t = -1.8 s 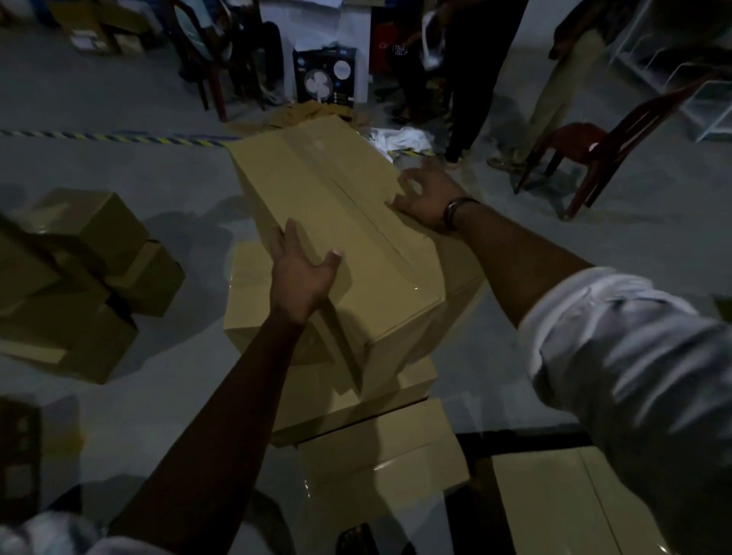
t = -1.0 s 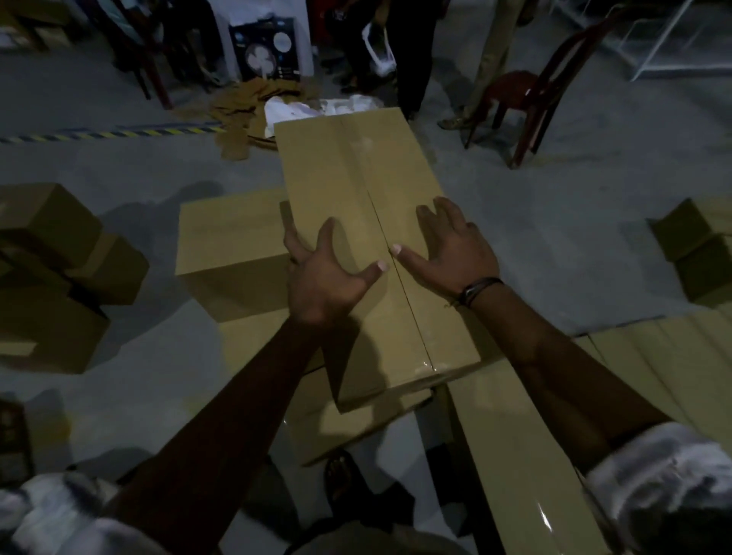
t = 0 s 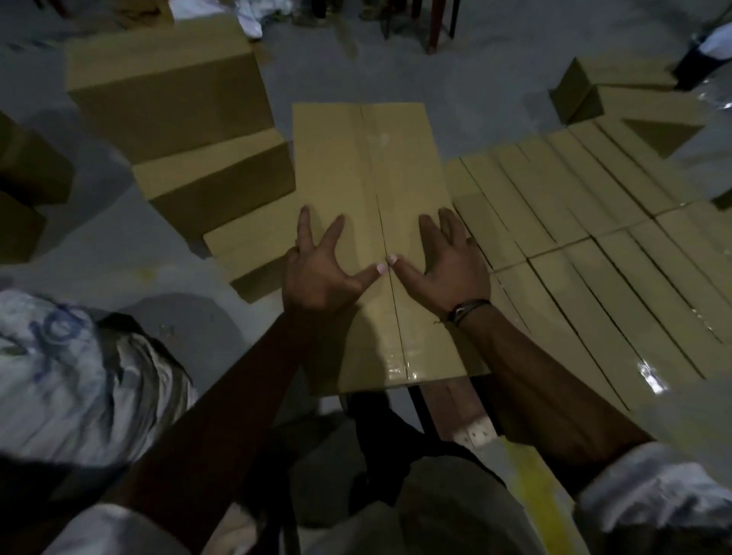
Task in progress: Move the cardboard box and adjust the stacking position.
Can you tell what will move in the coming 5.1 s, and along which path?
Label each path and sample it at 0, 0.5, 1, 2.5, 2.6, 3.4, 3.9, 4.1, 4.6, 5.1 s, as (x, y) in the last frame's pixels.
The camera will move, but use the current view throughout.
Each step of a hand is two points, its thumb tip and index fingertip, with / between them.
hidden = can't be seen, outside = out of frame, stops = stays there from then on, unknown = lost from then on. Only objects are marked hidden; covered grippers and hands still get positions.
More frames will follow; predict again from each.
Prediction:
long taped brown cardboard box: (380, 235) (458, 375) (505, 445) (449, 370) stops
left hand: (387, 261)/(343, 210) (493, 422)/(441, 360) (548, 484)/(497, 435) (481, 439)/(454, 409) (489, 455)/(452, 419) (480, 478)/(458, 432) unknown
right hand: (393, 256)/(425, 215) (494, 409)/(517, 360) (541, 461)/(543, 416) (507, 427)/(508, 393) (518, 441)/(518, 404) (552, 460)/(532, 419) unknown

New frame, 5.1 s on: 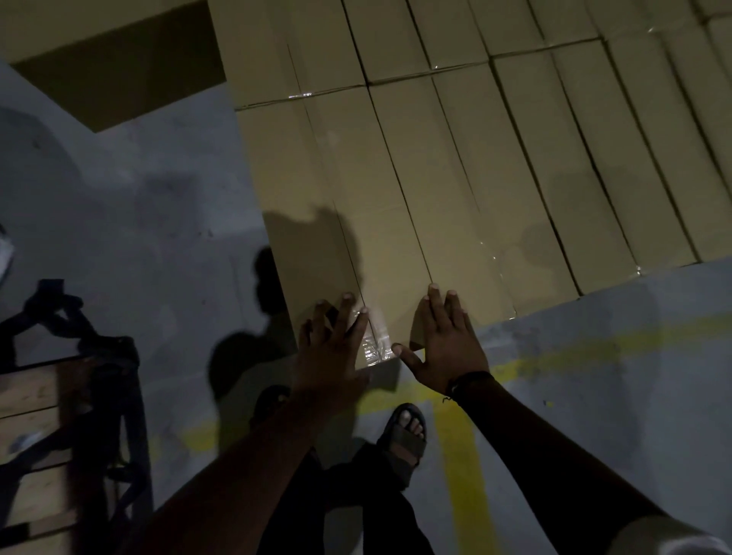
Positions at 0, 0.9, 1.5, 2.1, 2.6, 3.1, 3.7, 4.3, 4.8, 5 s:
long taped brown cardboard box: (334, 223) (345, 196) stops
left hand: (380, 369)/(362, 311) (446, 402)/(400, 227) outside outside outside outside outside outside outside outside
right hand: (398, 343)/(428, 298) (601, 320)/(644, 243) outside outside outside outside outside outside outside outside

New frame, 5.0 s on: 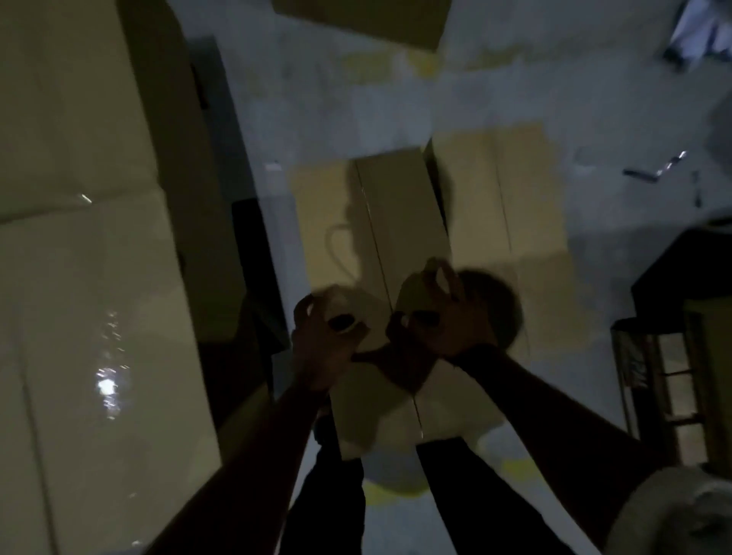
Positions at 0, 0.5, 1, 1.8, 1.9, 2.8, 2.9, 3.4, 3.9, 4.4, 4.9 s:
long taped brown cardboard box: (387, 303) outside hidden hidden hidden hidden hidden outside outside outside outside
right hand: (401, 320)/(420, 273) outside unknown

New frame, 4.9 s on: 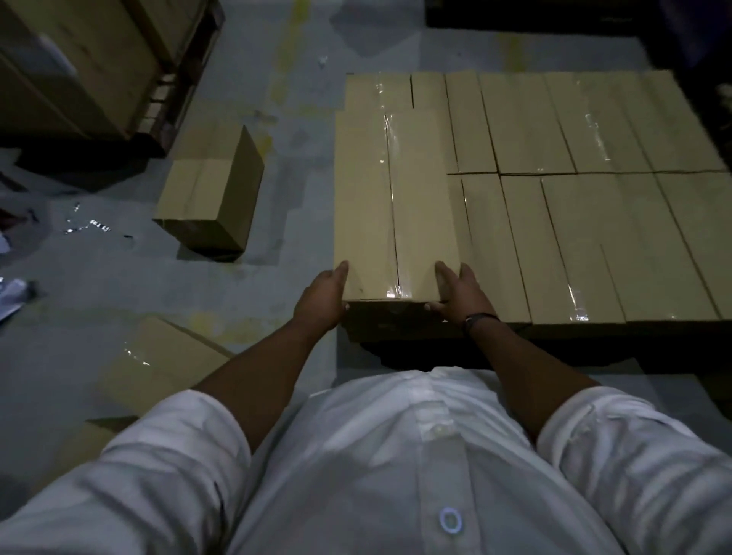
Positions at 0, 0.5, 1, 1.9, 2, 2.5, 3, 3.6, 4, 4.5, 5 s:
left hand: (346, 307)/(341, 261) (351, 293)/(347, 249) (351, 298)/(348, 254) (349, 234)/(328, 212) (347, 220)/(323, 203) (330, 184)/(314, 187) (334, 151)/(327, 153) (334, 159)/(333, 156) (339, 163)/(341, 162) (337, 176)/(338, 166) (335, 178)/(338, 170)
right hand: (429, 309)/(438, 265) (432, 292)/(441, 250) (433, 297)/(443, 257) (406, 212)/(424, 189) (395, 190)/(409, 171) (355, 144)/(366, 133) (333, 122)/(345, 107) (337, 134)/(348, 109) (341, 138)/(354, 115) (336, 133)/(348, 111) (337, 142)/(346, 112)

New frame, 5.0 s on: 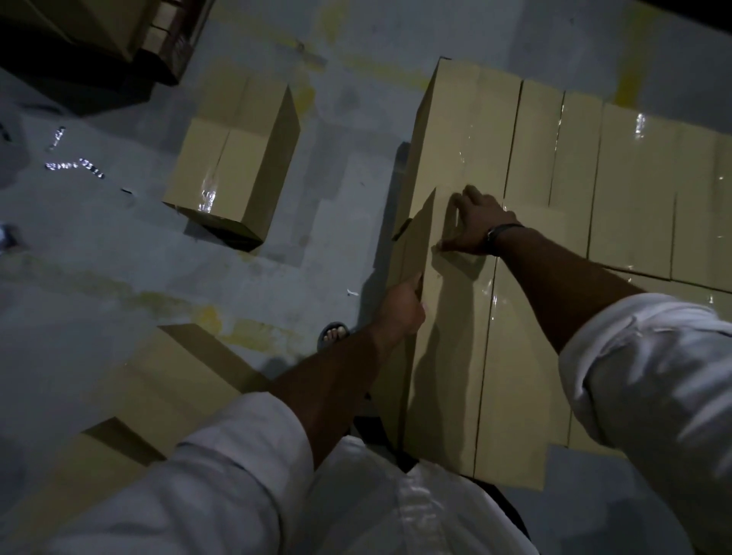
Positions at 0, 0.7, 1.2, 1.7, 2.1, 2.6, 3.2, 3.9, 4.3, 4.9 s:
long taped brown cardboard box: (484, 332) (457, 325) stops
left hand: (424, 302)/(427, 281) (465, 318)/(462, 280) outside outside outside outside outside outside outside outside
right hand: (436, 246)/(455, 194) (493, 341)/(527, 303) outside outside outside outside outside outside outside outside

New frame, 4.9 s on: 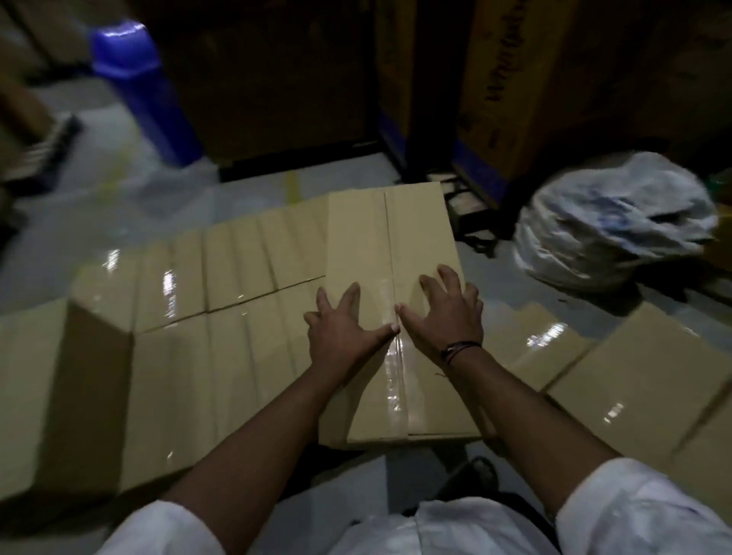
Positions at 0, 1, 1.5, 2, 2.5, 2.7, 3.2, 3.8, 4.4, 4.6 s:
long taped brown cardboard box: (395, 309) (170, 355) (156, 352) (164, 360) (165, 364) (165, 363) (150, 358) (136, 364) stops
left hand: (401, 326)/(354, 283) (129, 357)/(88, 339) (100, 356)/(74, 338) (98, 369)/(84, 348) (76, 397)/(76, 369) (70, 429)/(77, 396) (36, 482)/(50, 435) (42, 510)/(46, 463) (40, 494)/(33, 473) (45, 494)/(35, 474)
right hand: (399, 305)/(421, 281) (135, 340)/(161, 318) (119, 341)/(139, 323) (127, 350)/(142, 334) (132, 372)/(148, 346) (130, 394)/(148, 361) (138, 446)/(165, 390) (148, 457)/(164, 417) (159, 439)/(157, 418) (160, 436)/(155, 415)

